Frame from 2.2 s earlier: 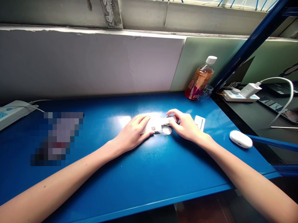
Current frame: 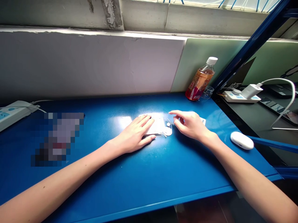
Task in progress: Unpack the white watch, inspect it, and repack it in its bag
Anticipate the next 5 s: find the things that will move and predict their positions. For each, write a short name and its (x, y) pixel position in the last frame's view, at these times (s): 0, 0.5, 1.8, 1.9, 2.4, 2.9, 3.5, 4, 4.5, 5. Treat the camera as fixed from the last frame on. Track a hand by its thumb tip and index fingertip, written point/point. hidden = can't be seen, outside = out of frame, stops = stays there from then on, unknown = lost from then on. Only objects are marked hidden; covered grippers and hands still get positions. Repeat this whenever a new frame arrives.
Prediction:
white wristwatch: hidden hidden hidden hidden hidden (165, 121) (160, 128) stops
clear plastic bag with round tag: (157, 126) (156, 126) (155, 126) (156, 126) (156, 128) (160, 126) (160, 134) stops
left hand: (155, 138)/(155, 120) (155, 137)/(155, 120) (155, 135)/(156, 121) (155, 134)/(157, 122) (152, 137)/(158, 121) (149, 138)/(152, 112) (157, 151)/(160, 119) (157, 151)/(158, 122) (158, 150)/(155, 120) (157, 149)/(154, 122)
right hand: (174, 120)/(168, 115) (166, 127)/(159, 125) (164, 129)/(156, 126) (167, 125)/(160, 122) (167, 125)/(162, 122) (170, 115)/(168, 116) (164, 120)/(161, 121) (167, 142)/(162, 118) (167, 147)/(161, 117) unknown

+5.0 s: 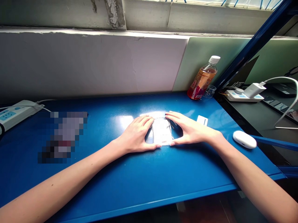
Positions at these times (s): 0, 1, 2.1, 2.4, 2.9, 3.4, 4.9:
clear plastic bag with round tag: (162, 131) (162, 131) (162, 131) (162, 130) (159, 126) stops
left hand: (160, 148)/(157, 121) (161, 146)/(155, 118) (160, 146)/(156, 119) (158, 143)/(155, 118) (154, 130)/(155, 120) (159, 139)/(156, 120) (158, 140)/(151, 119)

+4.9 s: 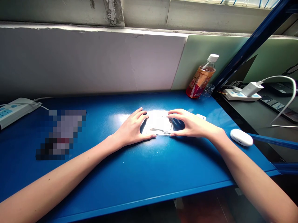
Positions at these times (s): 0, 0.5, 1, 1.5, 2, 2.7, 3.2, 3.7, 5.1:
left hand: (156, 139)/(150, 118) (156, 140)/(149, 118) (156, 140)/(151, 117) (155, 133)/(152, 119) (150, 130)/(154, 113) (155, 138)/(156, 121) (156, 140)/(154, 120) (156, 141)/(153, 122) (155, 139)/(155, 120)
right hand: (171, 136)/(166, 117) (171, 136)/(167, 116) (171, 135)/(167, 116) (171, 134)/(164, 120) (172, 117)/(167, 117) (167, 134)/(162, 119) (168, 136)/(163, 121) (166, 138)/(160, 121) (168, 130)/(164, 121)

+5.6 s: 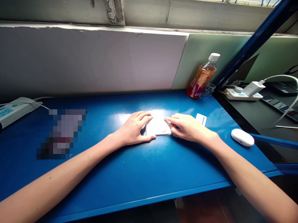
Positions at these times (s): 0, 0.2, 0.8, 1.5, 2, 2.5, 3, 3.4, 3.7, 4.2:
right hand: (171, 127)/(164, 122) (171, 127)/(166, 124) (175, 121)/(169, 119) (171, 124)/(167, 122) (172, 123)/(167, 123) (171, 129)/(168, 122) (168, 129)/(167, 126) (170, 129)/(168, 126) (175, 126)/(172, 123) (172, 130)/(167, 120)

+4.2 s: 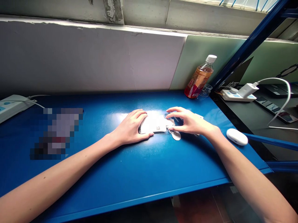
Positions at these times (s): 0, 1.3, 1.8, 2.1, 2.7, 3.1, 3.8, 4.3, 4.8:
white wristwatch: (168, 122) (175, 121) (175, 110) (172, 109) (171, 120) (161, 109) (154, 111) (155, 114) (155, 116)
left hand: (153, 135)/(150, 118) (153, 136)/(149, 119) (153, 137)/(150, 117) (152, 125)/(146, 99) (156, 126)/(161, 131) (168, 123)/(174, 132) (161, 117)/(170, 127) (161, 120)/(171, 128) (162, 121)/(172, 131)
right hand: (170, 130)/(165, 119) (176, 125)/(175, 122) (183, 114)/(181, 111) (179, 114)/(177, 110) (173, 135)/(166, 112) (156, 103)/(162, 109) (153, 90)/(138, 95) (155, 94)/(140, 97) (155, 95)/(139, 102)

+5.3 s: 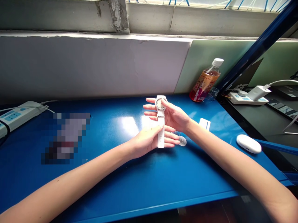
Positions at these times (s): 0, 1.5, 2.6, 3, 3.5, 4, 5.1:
white wristwatch: (161, 116) (159, 113) (158, 110) (159, 114) (160, 112) (161, 114) (160, 115)
left hand: (168, 122)/(176, 133) (163, 120)/(173, 126) (166, 120)/(167, 119) (168, 122)/(175, 127) (167, 121)/(172, 124) (167, 124)/(175, 128) (165, 126)/(174, 127)
right hand: (160, 100)/(148, 100) (162, 94)/(145, 102) (158, 91)/(154, 97) (155, 96)/(146, 98) (157, 99)/(148, 97) (157, 100)/(147, 99) (164, 93)/(147, 99)

